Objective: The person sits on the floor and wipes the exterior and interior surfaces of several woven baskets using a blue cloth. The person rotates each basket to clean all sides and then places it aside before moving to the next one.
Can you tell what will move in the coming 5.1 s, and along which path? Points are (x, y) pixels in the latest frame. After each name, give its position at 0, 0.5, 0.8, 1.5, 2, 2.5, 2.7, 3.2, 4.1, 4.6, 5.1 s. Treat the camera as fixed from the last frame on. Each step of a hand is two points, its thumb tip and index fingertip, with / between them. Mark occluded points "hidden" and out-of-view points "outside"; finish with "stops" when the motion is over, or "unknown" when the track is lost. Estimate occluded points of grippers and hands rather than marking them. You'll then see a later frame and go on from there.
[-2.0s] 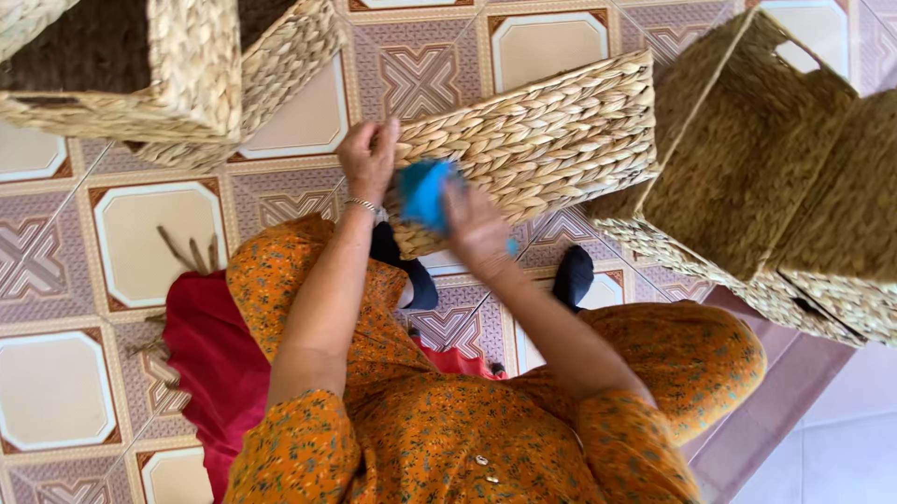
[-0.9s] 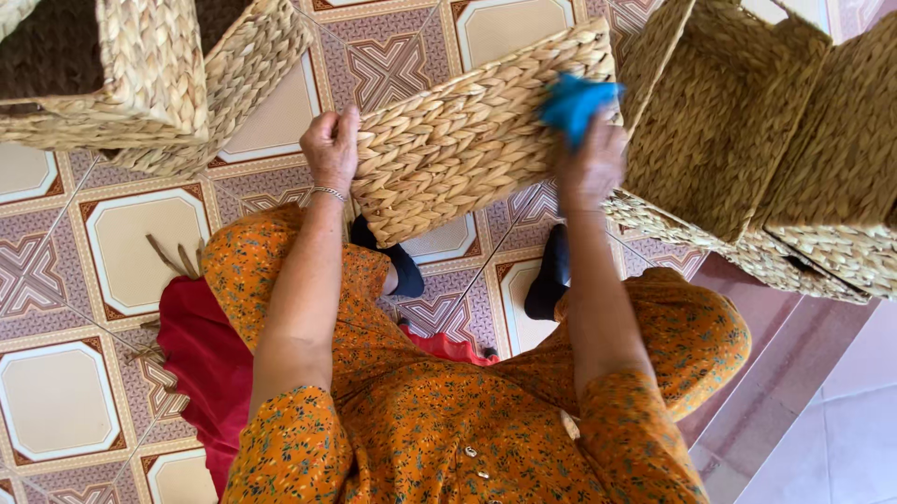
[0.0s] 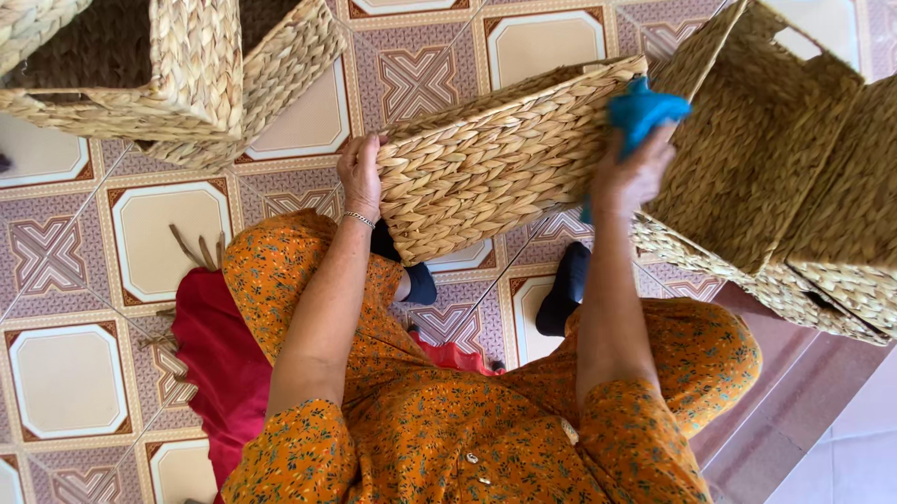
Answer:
rectangular woven basket: (507, 157) (513, 144) (516, 142) (500, 143) (522, 146) (511, 146) (502, 135) (494, 132) (545, 106) (563, 143) (629, 134)
blue cloth: (642, 118) (494, 160) (590, 126) (625, 108) (521, 113) (407, 223) (450, 200) (488, 160) (673, 120) (726, 133) (831, 121)
left hand: (372, 136)/(385, 146) (366, 127)/(383, 135) (363, 119)/(377, 133) (357, 133)/(359, 158) (377, 131)/(392, 140) (364, 133)/(379, 140) (351, 134)/(368, 143) (341, 135)/(358, 143) (400, 93)/(402, 125) (598, 60)/(551, 71) (790, 15)/outside
right hand: (611, 132)/(657, 113) (510, 169)/(522, 140) (576, 143)/(605, 121) (591, 123)/(646, 102) (532, 141)/(553, 109) (448, 219)/(444, 191) (479, 205)/(478, 181) (506, 183)/(515, 153) (662, 123)/(698, 120) (704, 140)/(725, 118) (755, 156)/(893, 100)

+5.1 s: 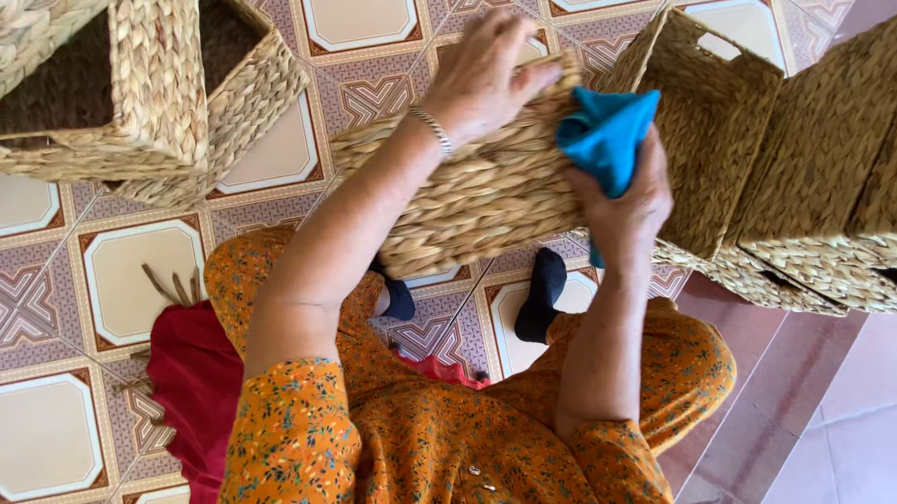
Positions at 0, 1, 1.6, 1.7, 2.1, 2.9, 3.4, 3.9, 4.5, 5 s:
rectangular woven basket: (469, 168) (484, 159) (486, 156) (490, 148) (477, 141) (514, 120) (487, 136) (464, 144) (459, 136) (500, 149)
blue cloth: (608, 136) (602, 137) (588, 138) (618, 125) (607, 116) (646, 103) (454, 169) (584, 127) (550, 128) (438, 183)
left hand: (553, 66)/(523, 35) (422, 106)/(404, 130) (414, 107)/(400, 128) (414, 104)/(399, 122) (478, 123)/(480, 21) (515, 108)/(524, 55) (410, 106)/(392, 102) (369, 100)/(367, 121) (356, 100)/(363, 122) (394, 111)/(399, 127)
right hand: (568, 171)/(640, 114) (570, 151)/(624, 127) (557, 160)/(600, 126) (593, 137)/(639, 112) (590, 127)/(637, 99) (620, 118)/(685, 94) (466, 189)/(491, 148) (559, 144)/(608, 121) (527, 153)/(569, 122) (458, 208)/(475, 167)

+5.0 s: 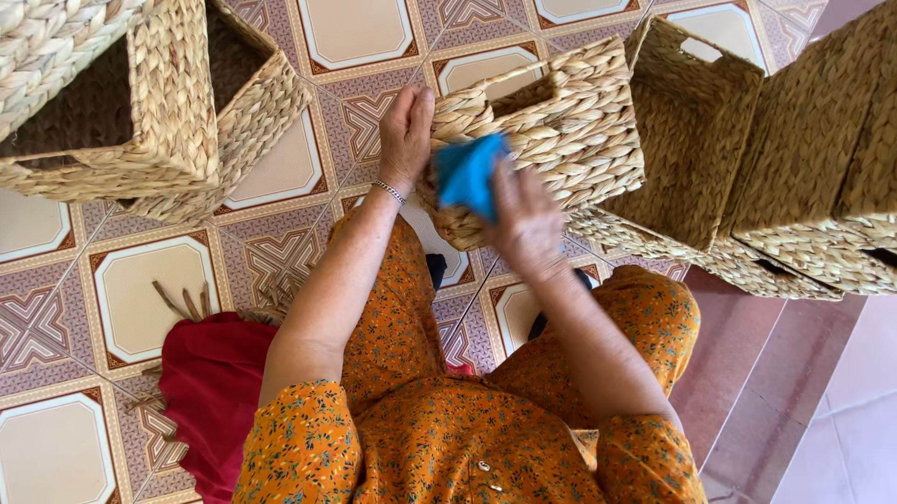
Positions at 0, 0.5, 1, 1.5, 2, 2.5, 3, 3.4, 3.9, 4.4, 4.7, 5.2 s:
rectangular woven basket: (533, 140) (546, 158) (531, 159) (504, 125) (498, 114) (491, 120) (504, 124) (511, 130) (467, 119) (456, 132) (479, 129) (492, 150)
blue cloth: (469, 174) (459, 178) (647, 108) (559, 126) (415, 214) (603, 101) (515, 129) (626, 93) (602, 115) (549, 144) (552, 169) (554, 183)
left hand: (426, 96)/(428, 114) (437, 94)/(441, 135) (454, 107)/(442, 137) (405, 77)/(399, 117) (394, 69)/(392, 110) (393, 77)/(387, 119) (400, 80)/(399, 112) (449, 135)/(449, 157) (381, 75)/(392, 75) (397, 75)/(408, 78) (433, 106)/(435, 122) (482, 77)/(465, 45)
right hand: (487, 200)/(510, 158) (485, 189)/(514, 146) (618, 119)/(680, 99) (544, 147)/(594, 114) (444, 216)/(442, 179) (578, 119)/(632, 90) (506, 154)/(547, 114) (609, 109)/(663, 87) (597, 120)/(608, 104) (533, 150)/(549, 134) (538, 158)/(546, 145) (551, 169)/(548, 169)

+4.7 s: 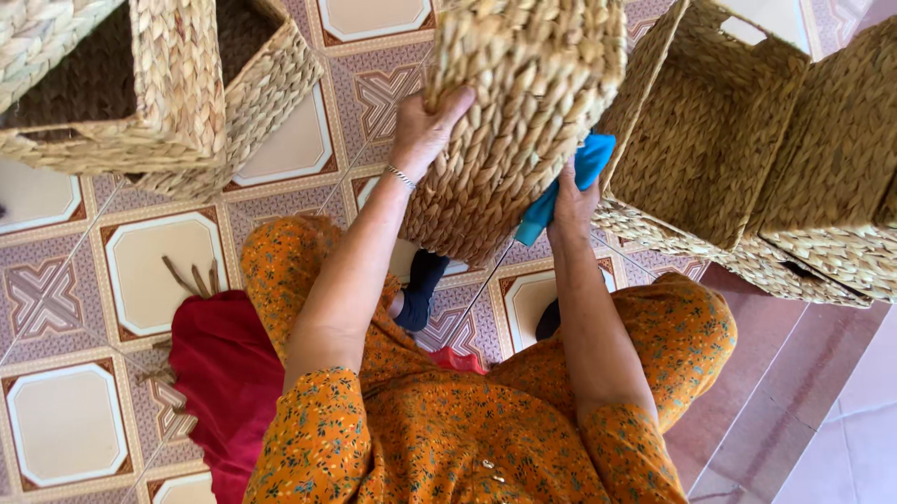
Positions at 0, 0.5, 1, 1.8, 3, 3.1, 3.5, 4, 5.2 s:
rectangular woven basket: (512, 119) (521, 141) (528, 133) (507, 163) (471, 161) (471, 163) (480, 155) (483, 165) (487, 162)
blue cloth: (582, 168) (580, 182) (562, 135) (565, 134) (560, 142) (606, 148) (394, 261) (569, 145) (447, 211)
left hand: (468, 91)/(466, 107) (520, 63)/(506, 27) (425, 161)/(414, 156) (396, 145)/(389, 177) (351, 153)/(351, 185) (349, 153)/(349, 186) (345, 148)/(349, 179) (363, 150)/(362, 182) (365, 146)/(363, 173)
right hand: (569, 155)/(579, 142) (580, 167)/(576, 167) (545, 155)/(591, 126) (538, 148)/(574, 130) (545, 162)/(580, 138) (580, 152)/(625, 136) (418, 265)/(411, 236) (546, 162)/(582, 142) (470, 214)/(472, 192)

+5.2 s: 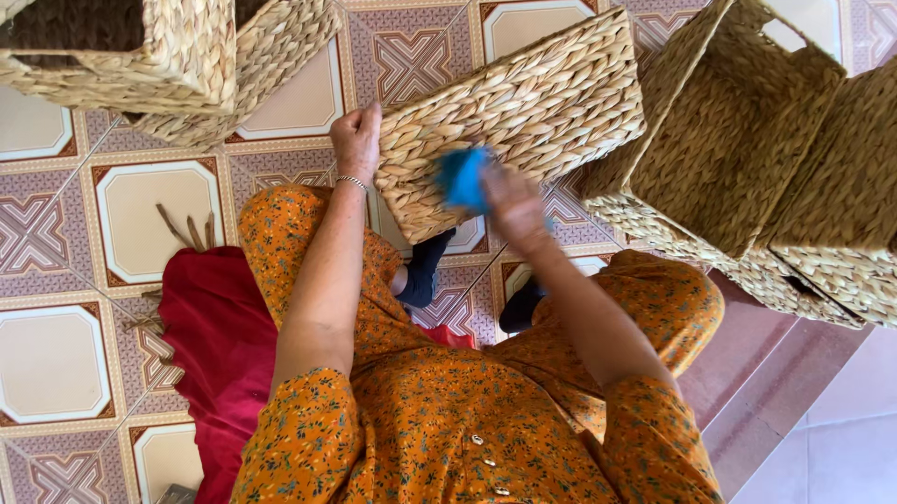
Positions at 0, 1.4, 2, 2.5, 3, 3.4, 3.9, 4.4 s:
rectangular woven basket: (507, 123) (496, 101) (527, 91) (528, 84) (530, 81) (534, 76) (532, 83) (543, 92)
blue cloth: (462, 178) (420, 196) (408, 168) (573, 115) (576, 114) (581, 112) (580, 116) (607, 119)
left hand: (376, 103)/(374, 134) (347, 90)/(359, 105) (395, 77)/(397, 85) (404, 60)/(387, 63) (422, 138)/(388, 98) (420, 127)/(386, 96) (422, 125)/(395, 117) (435, 92)/(416, 88)
right hand: (486, 181)/(490, 158) (447, 203)/(448, 168) (426, 192)/(430, 149) (553, 137)/(598, 107) (559, 135)/(608, 110) (561, 131)/(612, 108) (561, 132)/(612, 110) (588, 125)/(628, 109)

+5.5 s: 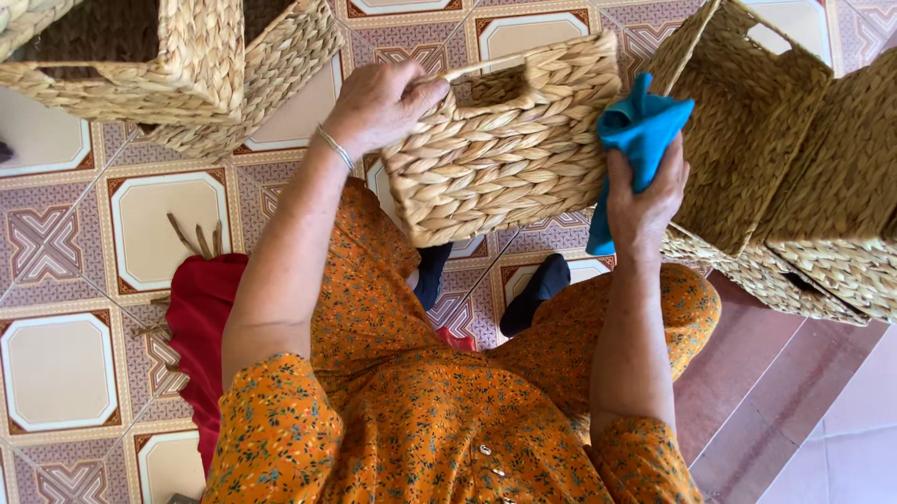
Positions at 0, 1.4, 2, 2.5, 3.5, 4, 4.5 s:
rectangular woven basket: (498, 143) (487, 129) (425, 227) (360, 218) (376, 225) (385, 225) (388, 234)
blue cloth: (639, 133) (645, 161) (495, 179) (510, 242) (504, 216) (325, 274) (487, 202)
left hand: (448, 79)/(423, 100) (418, 50)/(393, 92) (297, 262)/(313, 286) (247, 314)/(262, 305) (265, 279)/(257, 258) (306, 285)/(257, 259) (310, 278)/(274, 253)
right hand: (613, 152)/(674, 120) (614, 162)/(645, 151) (485, 196)/(505, 156) (500, 240)/(516, 229) (497, 230)/(528, 213) (355, 300)/(371, 249) (471, 214)/(502, 197)

